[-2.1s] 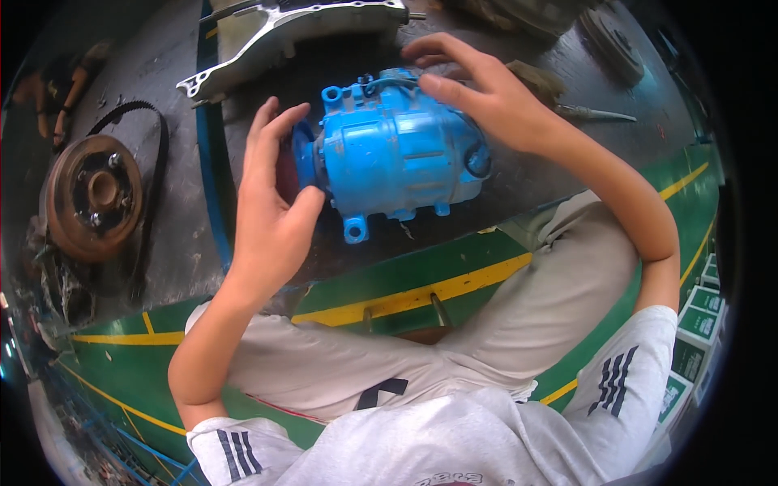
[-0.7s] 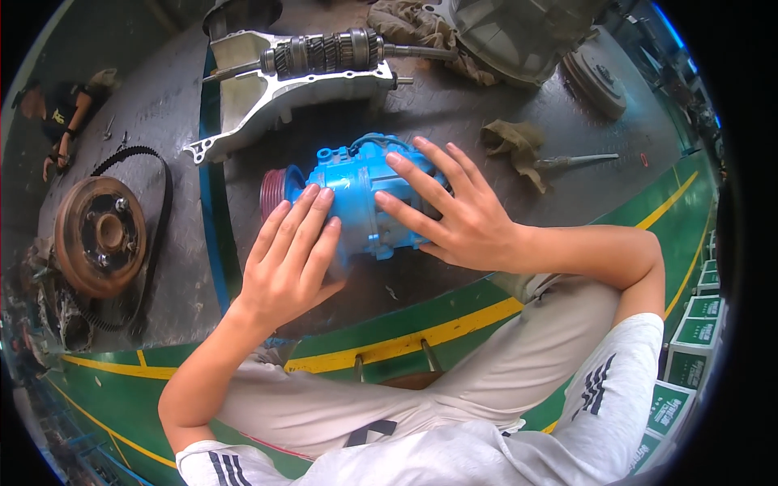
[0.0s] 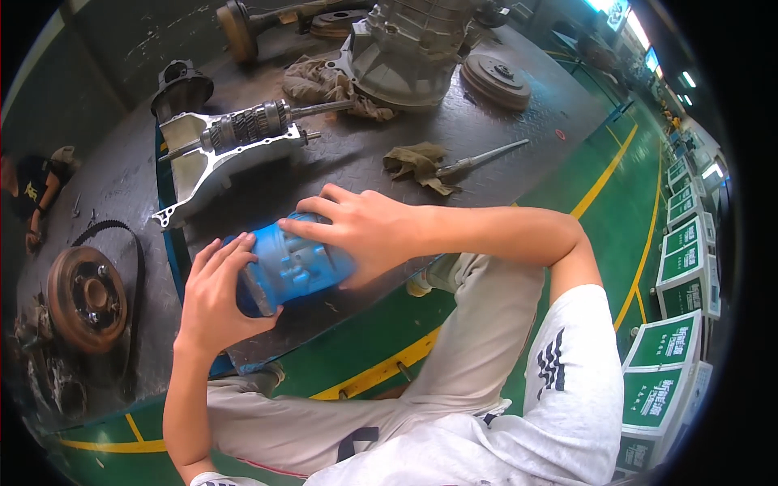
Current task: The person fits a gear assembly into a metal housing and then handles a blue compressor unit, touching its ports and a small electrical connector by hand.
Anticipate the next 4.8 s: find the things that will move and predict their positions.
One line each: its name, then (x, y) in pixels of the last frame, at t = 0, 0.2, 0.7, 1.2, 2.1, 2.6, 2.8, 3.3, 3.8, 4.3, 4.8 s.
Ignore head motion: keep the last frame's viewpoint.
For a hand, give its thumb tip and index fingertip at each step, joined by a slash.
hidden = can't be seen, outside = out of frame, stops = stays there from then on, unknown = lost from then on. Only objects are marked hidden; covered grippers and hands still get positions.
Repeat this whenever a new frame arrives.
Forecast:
blue compressor with red pulley: (292, 264) (295, 259) (287, 224) (287, 211) (300, 235) (301, 217) (298, 215) (295, 218) (298, 252) (310, 279) (305, 245)
left hand: (268, 304)/(252, 260) (267, 298)/(254, 241) (251, 244)/(241, 200) (254, 217)/(239, 185) (281, 263)/(253, 201) (280, 237)/(242, 181) (285, 284)/(265, 239) (232, 217)/(234, 186) (230, 232)/(246, 213) (248, 264)/(261, 236) (246, 214)/(262, 195)
right hand: (350, 272)/(284, 225) (354, 267)/(286, 214) (323, 232)/(290, 171) (316, 201)/(300, 159) (328, 240)/(297, 190) (321, 199)/(297, 175) (320, 195)/(295, 175) (325, 201)/(297, 174) (344, 254)/(298, 224) (357, 306)/(329, 290) (346, 275)/(315, 245)

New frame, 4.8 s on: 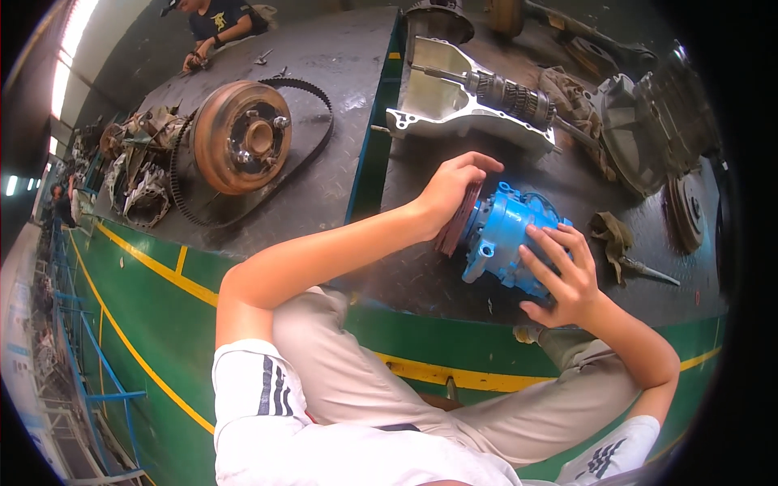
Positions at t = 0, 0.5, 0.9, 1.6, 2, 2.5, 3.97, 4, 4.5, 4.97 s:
left hand: (478, 173)/(498, 168) (473, 184)/(491, 186) (457, 242)/(479, 214) (474, 156)/(490, 168) (473, 157)/(491, 173) (457, 235)/(470, 213) (517, 436)/(546, 403) (515, 442)/(546, 407) (491, 448)/(515, 423) (474, 447)/(499, 430)
right hand: (526, 291)/(527, 249) (516, 235)/(517, 187) (529, 250)/(516, 215) (530, 224)/(526, 195) (528, 222)/(524, 193) (527, 240)/(514, 211) (549, 201)/(533, 199) (549, 201)/(535, 196) (579, 209)/(574, 191) (592, 270)/(590, 254)

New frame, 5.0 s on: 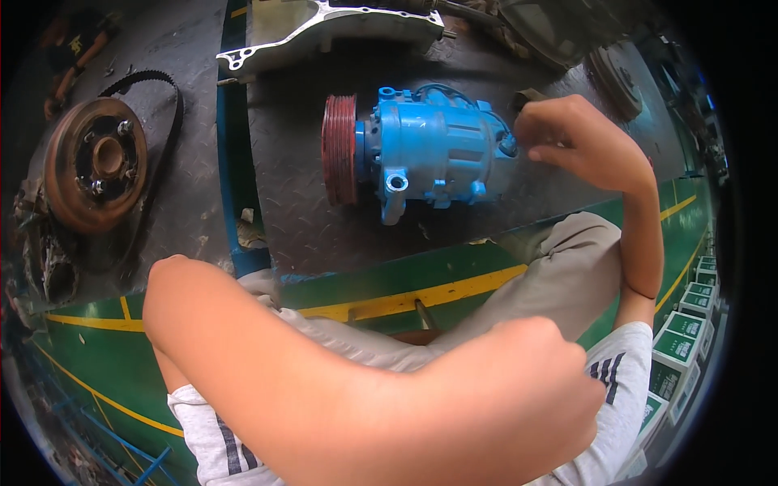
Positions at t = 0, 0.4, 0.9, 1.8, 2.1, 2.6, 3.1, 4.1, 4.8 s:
blue compressor with red pulley: (425, 151) (425, 151) (427, 147) (433, 194) stops
left hand: (467, 424)/(489, 404) (483, 316)/(504, 288) (406, 174)/(406, 91) (410, 254)/(418, 178) (409, 253)/(420, 180) (518, 331)/(521, 312) (526, 363)/(528, 332) (422, 118)/(430, 107) (423, 118)/(431, 109)
right hand: (537, 158)/(528, 140) (526, 138)/(498, 106) (473, 102)/(464, 93) (508, 167)/(493, 144) (508, 166)/(482, 132) (472, 117)/(455, 112) (464, 105)/(458, 109) (441, 105)/(449, 109) (443, 112)/(439, 106)

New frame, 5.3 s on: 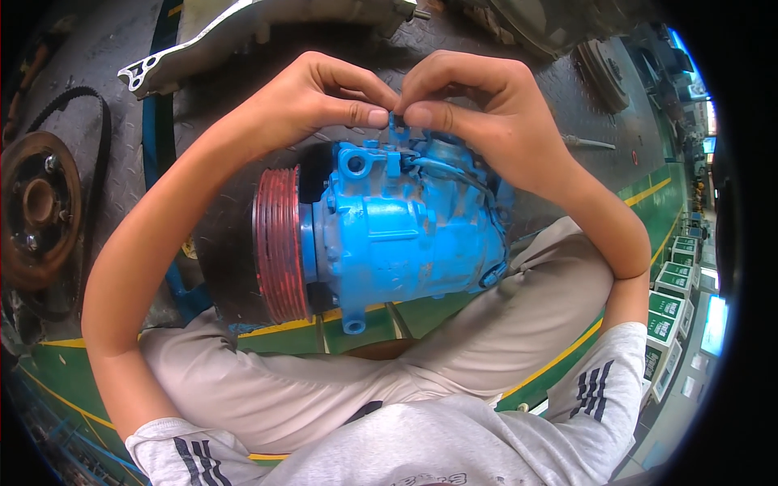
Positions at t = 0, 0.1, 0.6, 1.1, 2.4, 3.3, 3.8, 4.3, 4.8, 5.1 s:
left hand: (383, 127)/(398, 111) (382, 126)/(397, 110) (386, 130)/(400, 115) (384, 136)/(398, 124) (378, 133)/(402, 125) (381, 135)/(403, 130) (397, 129)/(406, 118) (389, 149)/(401, 125) (388, 141)/(402, 116) (376, 139)/(378, 101)
right hand: (414, 121)/(406, 109) (420, 112)/(403, 99) (455, 113)/(421, 109) (486, 122)/(427, 125) (482, 173)/(458, 133) (467, 210)/(448, 135) (460, 153)/(443, 115) (448, 163)/(431, 126) (450, 188)/(429, 126) (406, 118)/(380, 108)

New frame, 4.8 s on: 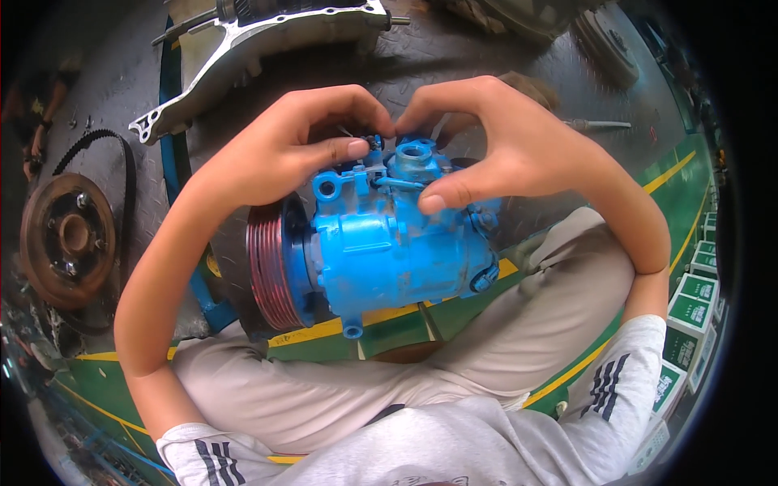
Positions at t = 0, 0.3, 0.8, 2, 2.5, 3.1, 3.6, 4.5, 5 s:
small black and blue electrical connector: (373, 142) (362, 145) (365, 147) (338, 105) (346, 110) (354, 112) stops
left hand: (370, 158)/(383, 131) (359, 158)/(359, 120) (348, 156)/(362, 130) (320, 122)/(328, 89) (331, 119)/(333, 96) (336, 125)/(335, 102) (347, 117)/(348, 110) (349, 127)/(349, 97) (345, 123)/(348, 97)
right hand: (429, 197)/(411, 137) (388, 132)/(367, 125) (363, 158)/(339, 149) (350, 136)/(362, 122) (359, 140)/(369, 127) (363, 128)/(370, 130) (372, 134)/(377, 137) (372, 120)/(362, 132) (372, 114)/(364, 137)

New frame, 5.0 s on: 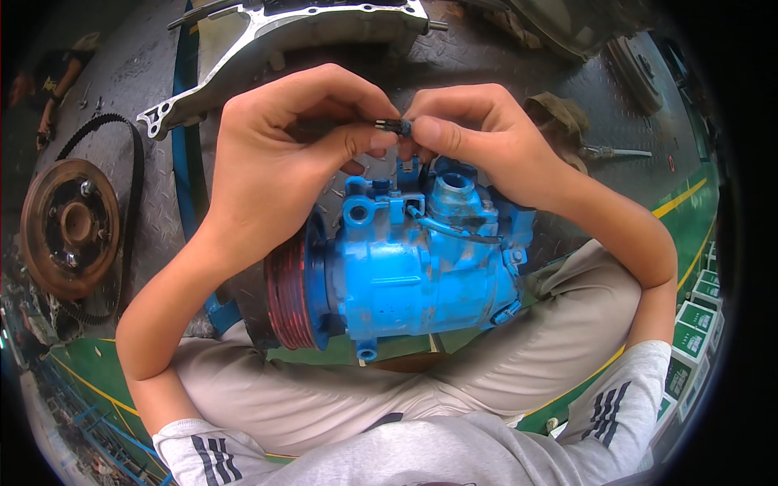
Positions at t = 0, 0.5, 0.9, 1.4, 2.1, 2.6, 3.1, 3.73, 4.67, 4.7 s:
small black and blue electrical connector: (395, 126) (403, 124) (396, 123) (400, 118) (401, 125) (398, 121) (402, 104) (408, 121) (392, 94) (392, 95)
left hand: (379, 136)/(386, 108) (378, 133)/(385, 108) (370, 125)/(377, 105) (375, 123)/(378, 102) (377, 134)/(384, 116) (372, 126)/(375, 109) (388, 119)/(382, 78) (401, 137)/(407, 119) (392, 130)/(384, 125) (391, 129)/(383, 124)
right hand: (412, 132)/(397, 153) (411, 117)/(402, 156) (405, 132)/(385, 119) (407, 123)/(389, 140) (406, 113)/(403, 157) (404, 119)/(383, 138) (409, 125)/(388, 108) (410, 114)/(381, 98) (397, 114)/(385, 92) (396, 114)/(384, 92)

